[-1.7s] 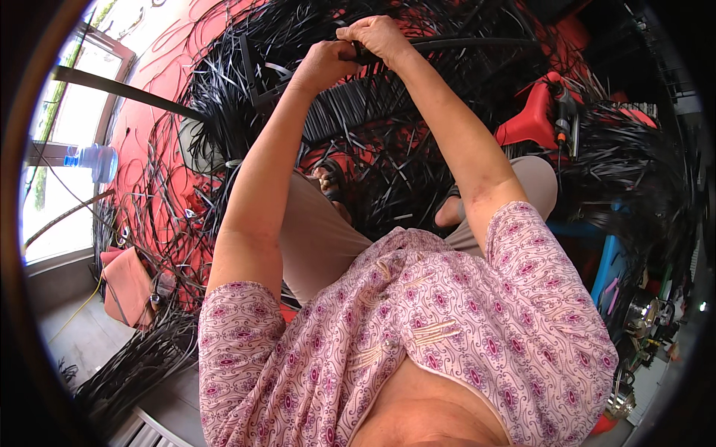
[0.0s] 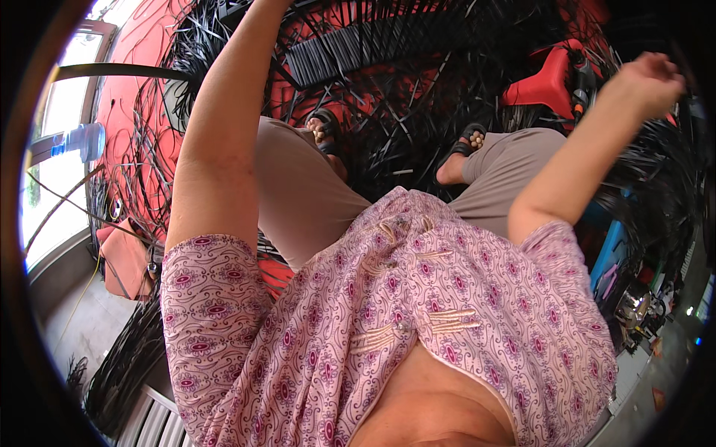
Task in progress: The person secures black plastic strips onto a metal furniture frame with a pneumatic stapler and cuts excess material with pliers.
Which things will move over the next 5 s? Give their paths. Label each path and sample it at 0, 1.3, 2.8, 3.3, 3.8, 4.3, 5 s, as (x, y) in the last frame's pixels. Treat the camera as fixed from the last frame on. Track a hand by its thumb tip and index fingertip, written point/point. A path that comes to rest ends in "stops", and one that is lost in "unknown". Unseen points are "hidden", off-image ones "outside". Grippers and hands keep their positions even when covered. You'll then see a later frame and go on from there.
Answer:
long black plastic strip: hidden (594, 189) (576, 30) (388, 14) (372, 15) outside (344, 30)
right hand: (655, 78)/(644, 64) (635, 242)/(634, 234) (538, 25)/(536, 33) (397, 49)/(404, 67) (378, 43)/(387, 39) outside (355, 55)/(348, 49)

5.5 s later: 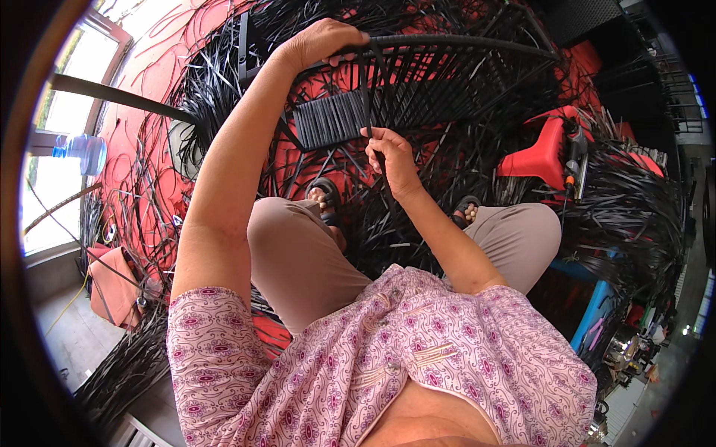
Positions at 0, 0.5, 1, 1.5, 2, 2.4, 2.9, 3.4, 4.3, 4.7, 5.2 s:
long black plastic strip: (367, 112) (366, 111) (363, 106) (359, 90) (370, 14) (367, 5) (367, 7) (367, 10) (366, 18) (364, 19) hidden
left hand: (365, 39)/(362, 48) (356, 49)/(361, 46) (356, 46)/(360, 42) (351, 32)/(355, 27) (342, 18)/(350, 17) (339, 6)/(342, 9) outside/(343, 4) outside/(337, 2) outside (338, 1)/outside (309, 6)/outside
right hand: (373, 141)/(363, 135) (372, 139)/(362, 133) (365, 133)/(357, 131) (363, 112)/(354, 110) (355, 22)/(349, 28) (349, 8)/(342, 16) (347, 4)/(340, 12) (348, 5)/(337, 12) (348, 6)/(339, 15) (341, 21)/(344, 18) (496, 124)/(507, 105)

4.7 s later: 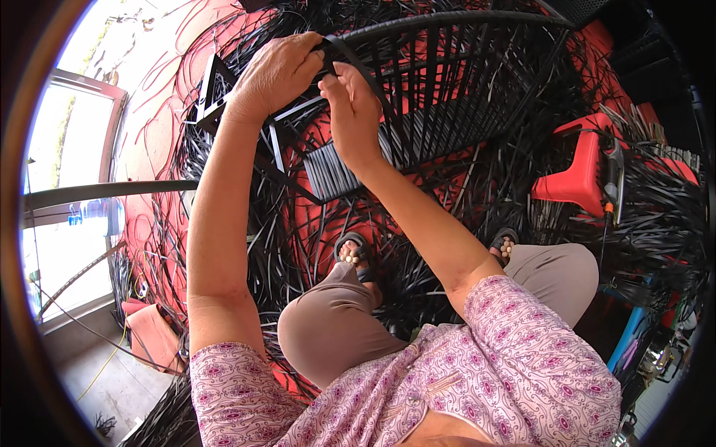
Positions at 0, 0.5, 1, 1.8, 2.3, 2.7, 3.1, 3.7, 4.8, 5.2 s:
long black plastic strip: (360, 69) hidden hidden (362, 67) (353, 53) (348, 53) (349, 53) (344, 57) (379, 102) (379, 102)
gray pneumatic stapler: (612, 174) (612, 174) (611, 161) (467, 173) (413, 130) (409, 117) (408, 115) (421, 118) (609, 164) hidden
left hand: (320, 52)/(316, 46) (287, 59)/(287, 47) (314, 63)/(310, 52) (325, 55)/(321, 43) (330, 60)/(326, 48) (330, 63)/(326, 51) (332, 64)/(327, 53) (330, 71)/(331, 54) (347, 101)/(334, 87) (347, 113)/(340, 93)
right hand: (331, 79)/(335, 70) (535, 175)/(546, 147) (605, 177)/(617, 167) (503, 200)/(493, 149) (453, 137)/(422, 104) (450, 139)/(417, 92) (448, 135)/(419, 91) (464, 132)/(443, 93) (603, 177)/(621, 170) (535, 53)/(528, 39)

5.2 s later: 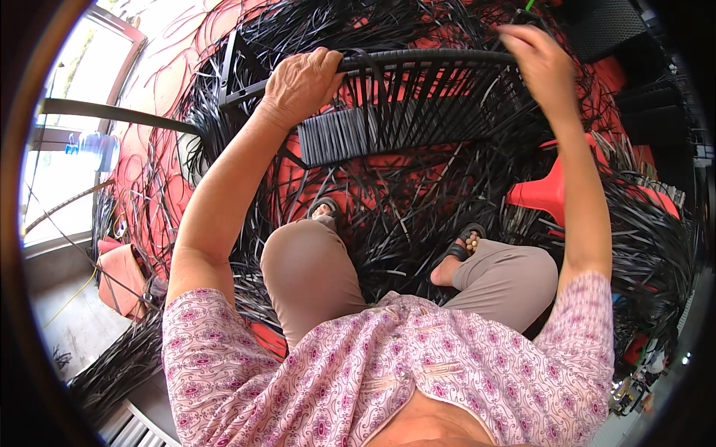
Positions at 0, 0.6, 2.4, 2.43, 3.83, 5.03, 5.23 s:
long black plastic strip: (367, 69) (364, 57) (359, 58) (356, 59) (345, 62) (345, 77) (352, 81)
left hand: (340, 75)/(337, 58) (354, 77)/(352, 54) (358, 63)/(355, 43) (359, 63)/(354, 44) (334, 40)/(347, 23) (326, 6)/outside (325, 2)/outside
right hand: (510, 49)/(507, 38) (339, 63)/(345, 65) (363, 59)/(370, 78) (362, 59)/(363, 78) (349, 72)/(340, 80) (350, 108)/(343, 116) (359, 119)/(352, 127)

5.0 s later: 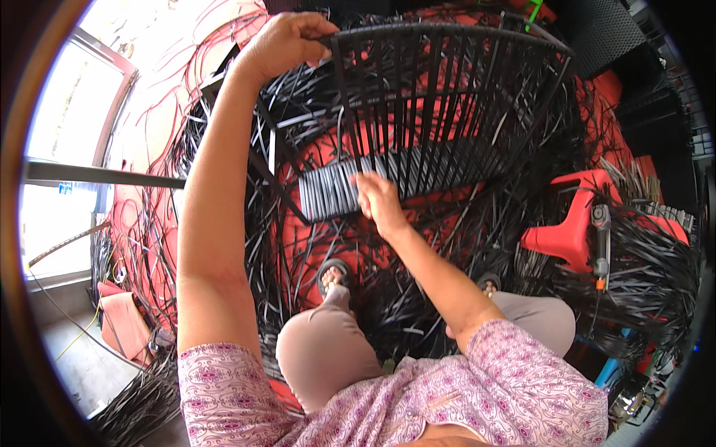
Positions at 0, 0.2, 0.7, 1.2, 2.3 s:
long black plastic strip: (352, 140) (358, 141) (359, 152) (353, 153) (372, 162)
left hand: (326, 54)/(336, 36) (324, 48)/(334, 32) (319, 34)/(329, 19) (328, 22)/(329, 18) (326, 76)/(320, 70)
right hand: (360, 177)/(352, 184) (369, 185)/(362, 193) (370, 200)/(363, 206) (363, 193)/(358, 199) (380, 184)/(373, 192)

